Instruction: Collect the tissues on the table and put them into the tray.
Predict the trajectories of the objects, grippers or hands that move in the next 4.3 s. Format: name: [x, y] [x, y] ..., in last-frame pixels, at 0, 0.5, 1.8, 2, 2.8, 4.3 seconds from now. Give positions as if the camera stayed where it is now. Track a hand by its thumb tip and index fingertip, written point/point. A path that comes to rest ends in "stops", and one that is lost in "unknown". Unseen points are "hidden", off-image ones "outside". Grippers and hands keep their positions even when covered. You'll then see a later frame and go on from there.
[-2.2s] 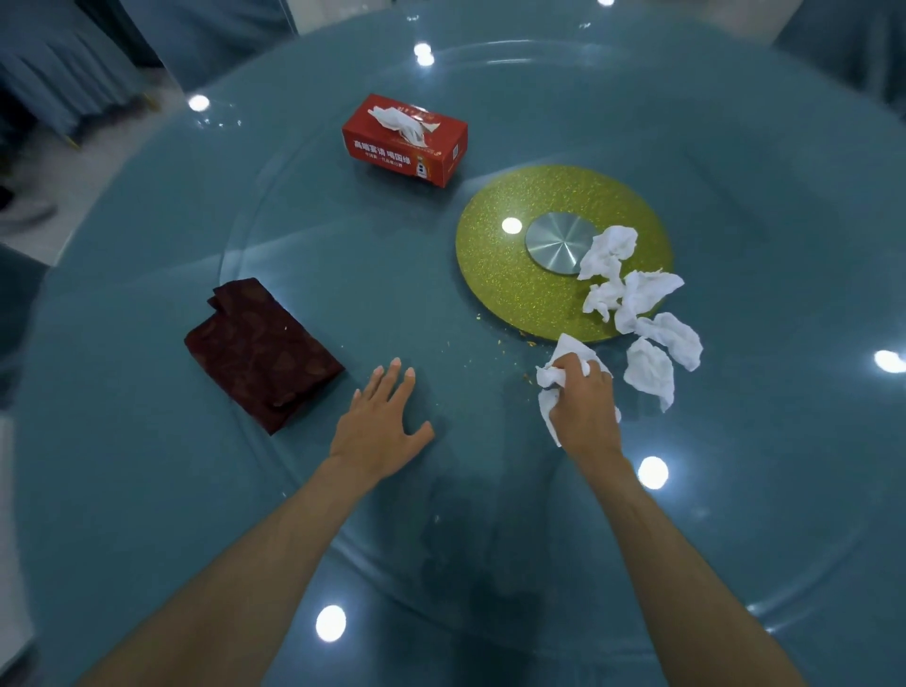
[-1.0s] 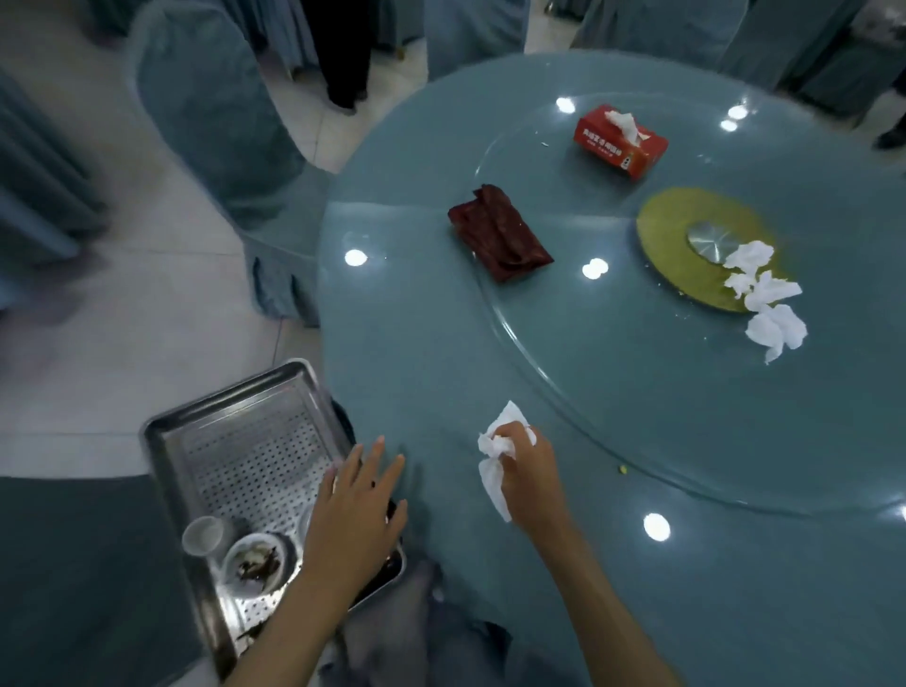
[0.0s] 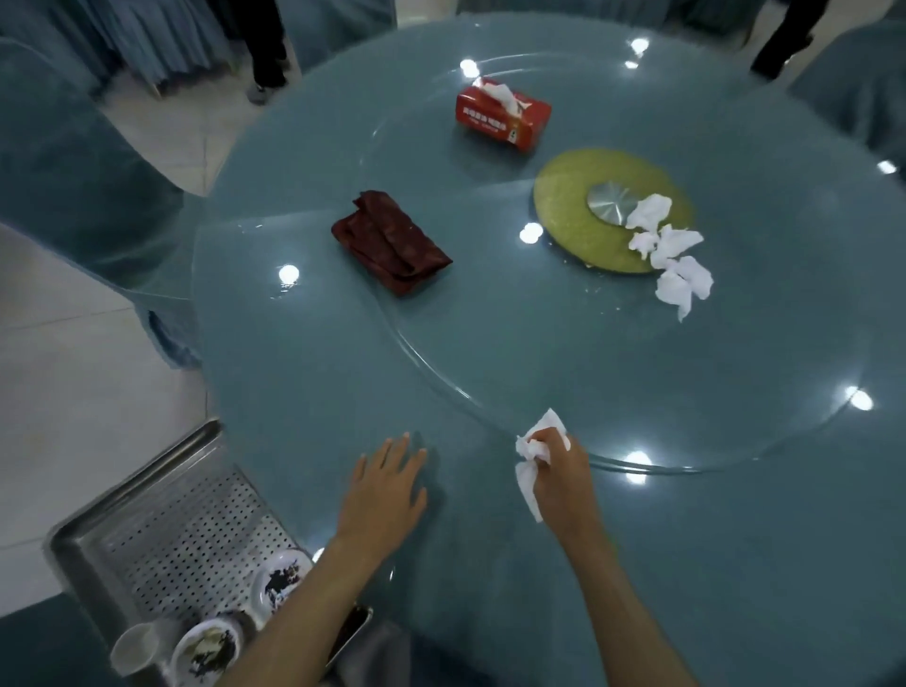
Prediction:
crumpled white tissue: [538, 456] [562, 473] [248, 597] [248, 571] [241, 533] [241, 533]
left hand: [414, 520]/[413, 474] [419, 515]/[425, 464] outside/[116, 663] [131, 673]/[121, 643] [148, 668]/[150, 643] [522, 402]/[524, 384]
right hand: [539, 457]/[535, 458] [559, 478]/[544, 463] [245, 611]/[228, 606] [238, 577]/[230, 574] [227, 587]/[225, 547] [600, 457]/[609, 438]

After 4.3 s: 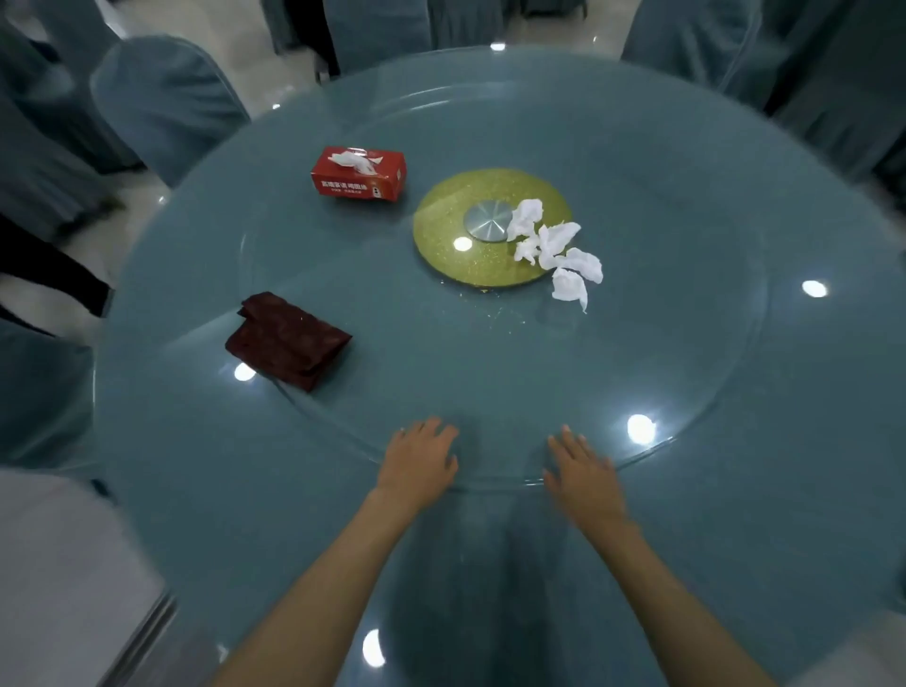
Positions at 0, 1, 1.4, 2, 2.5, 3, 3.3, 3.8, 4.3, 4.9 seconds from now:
bunch of crumpled white tissues: [556, 252] [548, 247] [562, 293] [532, 251] [521, 224] [500, 259] [504, 292] [478, 377] [324, 560] outside
left hand: [449, 459]/[448, 437] [464, 368]/[454, 353] [463, 356]/[447, 353] [469, 356]/[445, 357] [466, 373]/[444, 385] [470, 360]/[446, 353] [467, 361]/[451, 339] [400, 475]/[392, 451] outside outside
right hand: [548, 478]/[554, 452] [565, 299]/[554, 279] [581, 313]/[565, 296] [530, 274]/[534, 266] [510, 241]/[506, 226] [505, 273]/[492, 247] [507, 306]/[489, 294] [478, 400]/[456, 391] [317, 607]/[278, 602] outside

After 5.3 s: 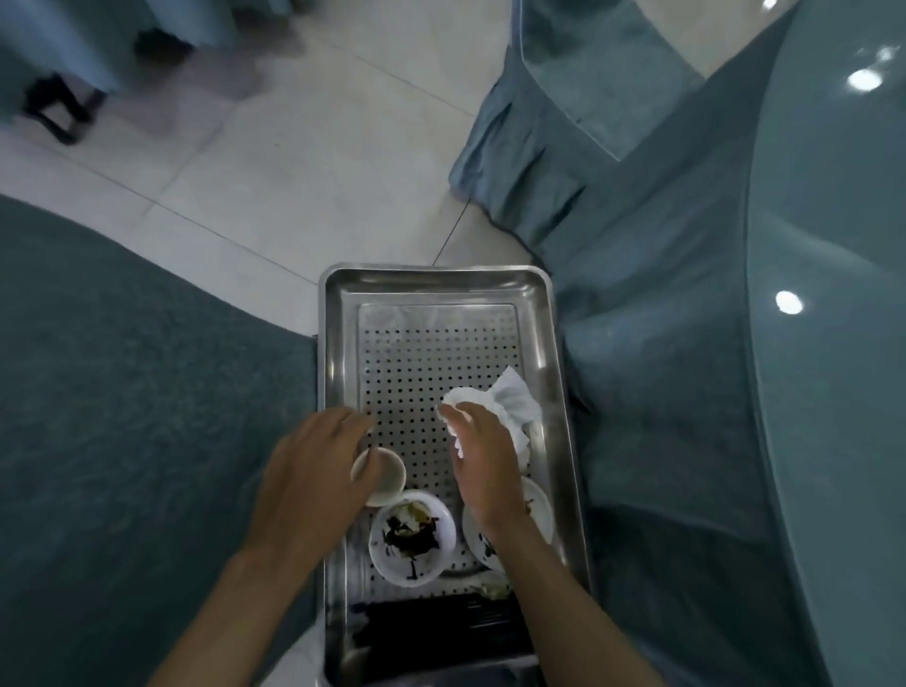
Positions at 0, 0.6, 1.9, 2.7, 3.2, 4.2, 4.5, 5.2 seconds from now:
bunch of crumpled white tissues: [478, 419] [461, 435] [489, 427] stops
left hand: [375, 448]/[374, 414] [395, 509]/[396, 486] outside outside outside outside outside outside
right hand: [458, 448]/[444, 407] [461, 490]/[462, 421] outside outside outside outside outside outside

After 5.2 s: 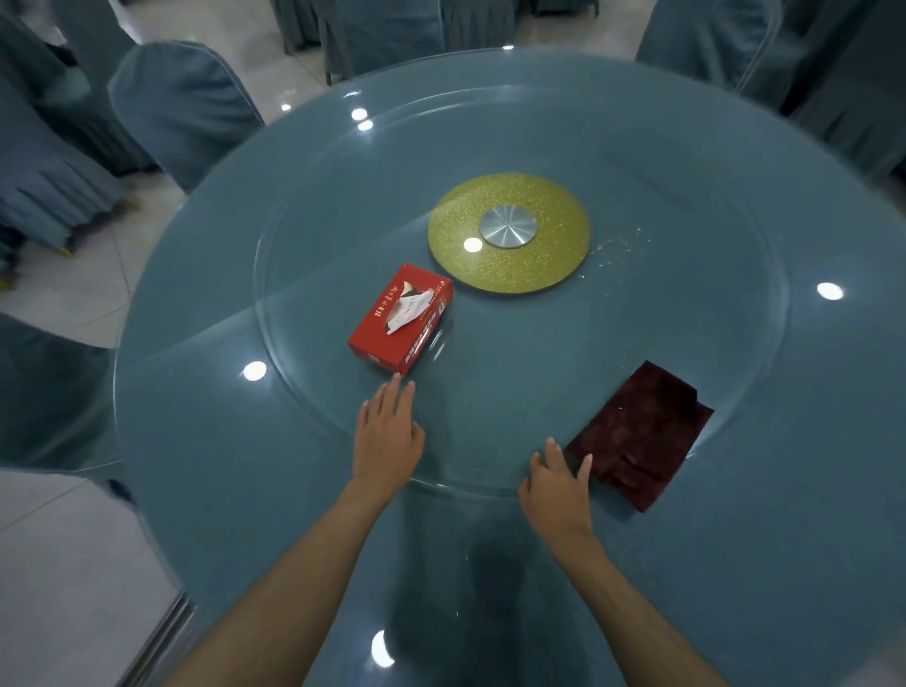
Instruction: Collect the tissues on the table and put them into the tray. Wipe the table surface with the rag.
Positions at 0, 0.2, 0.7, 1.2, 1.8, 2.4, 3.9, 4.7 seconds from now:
red tissue box: [402, 319] [402, 319] [440, 330] [394, 390] outside outside outside outside
left hand: [408, 436]/[405, 393] [424, 390]/[401, 343] [450, 380]/[390, 344] [406, 463]/[329, 407] outside outside outside outside
right hand: [531, 508]/[542, 482] [545, 526]/[566, 494] [584, 494]/[599, 487] [535, 498]/[530, 452] [277, 682]/[272, 625] outside outside outside

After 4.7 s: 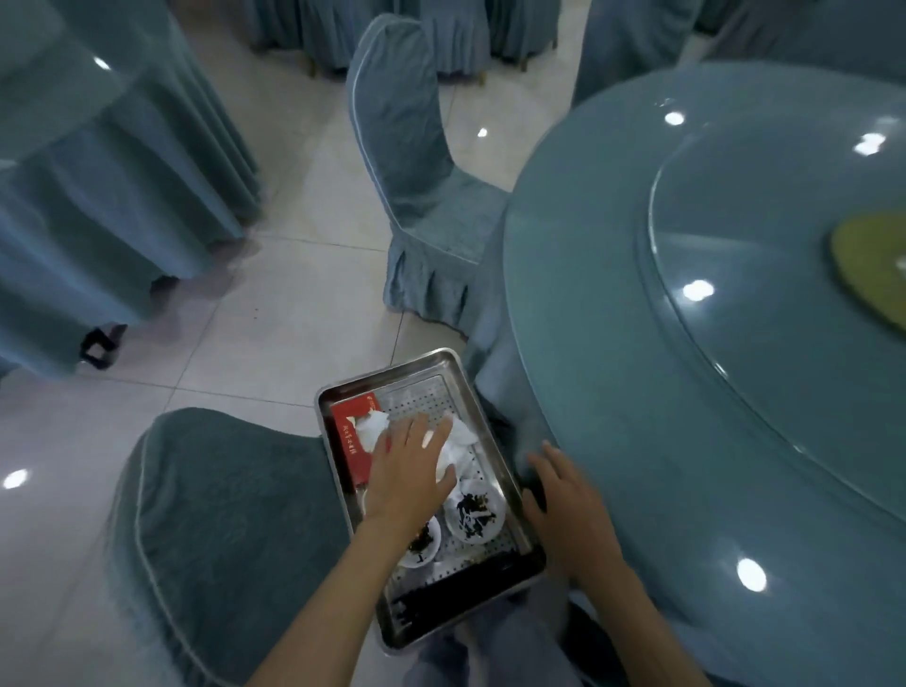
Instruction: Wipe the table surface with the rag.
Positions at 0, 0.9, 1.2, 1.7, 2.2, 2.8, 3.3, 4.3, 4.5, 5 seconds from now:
dark red rag: outside outside outside outside [872, 462] outside [803, 416] [824, 399] [712, 395] outside
glass turntable with gold center: [897, 265] [897, 265] [897, 265] [897, 265] [897, 265] [902, 276] outside outside [898, 280] [903, 280]
left hand: [453, 465]/[445, 418] [735, 488]/[756, 447] [769, 444]/[781, 409] [802, 388]/[796, 363] [785, 386]/[789, 371] [738, 333]/[740, 309] [763, 362]/[747, 354] [802, 320]/[801, 312] [760, 274]/[753, 260] [747, 293]/[729, 279]
right hand: [528, 496]/[532, 460] [893, 558]/outside outside outside [901, 444]/outside outside [833, 412]/[862, 378] [849, 390]/[875, 361] [756, 405]/[763, 362] outside

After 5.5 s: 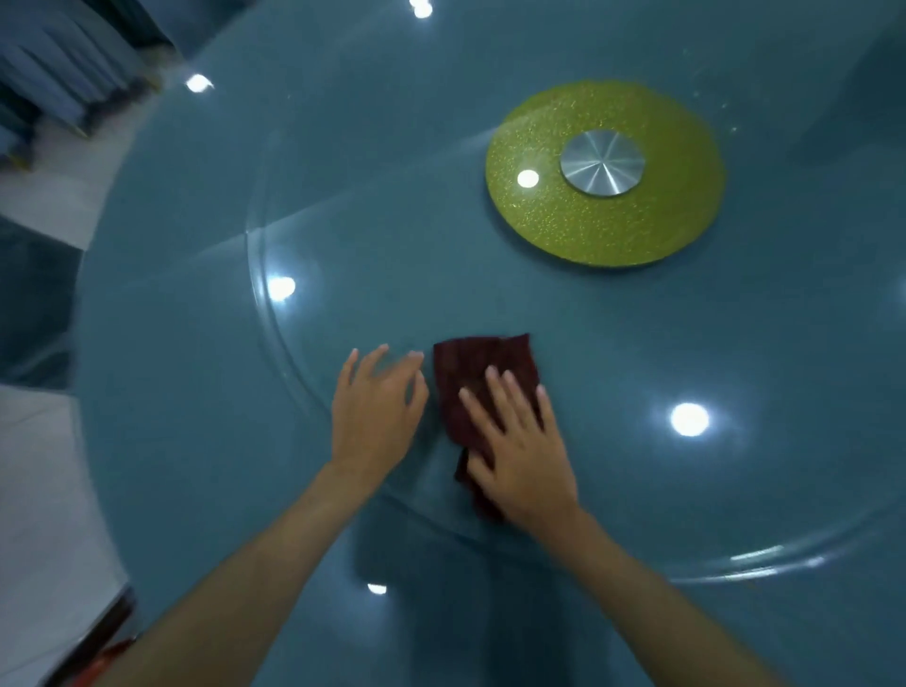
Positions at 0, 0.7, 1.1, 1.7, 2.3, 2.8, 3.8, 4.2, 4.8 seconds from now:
dark red rag: [488, 418] [624, 241] [493, 413] [594, 272] [512, 419] [569, 320] [537, 400] [608, 260] [502, 472]
left hand: [412, 375]/[413, 359] [383, 376]/[372, 351] [408, 401]/[412, 376] [362, 380]/[348, 358] [385, 384]/[387, 368] [356, 368]/[345, 345] [368, 356]/[356, 331] [404, 406]/[389, 385] [368, 356]/[359, 330]
right hand: [476, 457]/[471, 393] [596, 265]/[612, 225] [478, 449]/[476, 388] [564, 300]/[580, 256] [497, 456]/[496, 393] [551, 345]/[556, 298] [526, 431]/[521, 374] [583, 283]/[595, 243] [500, 510]/[485, 449]

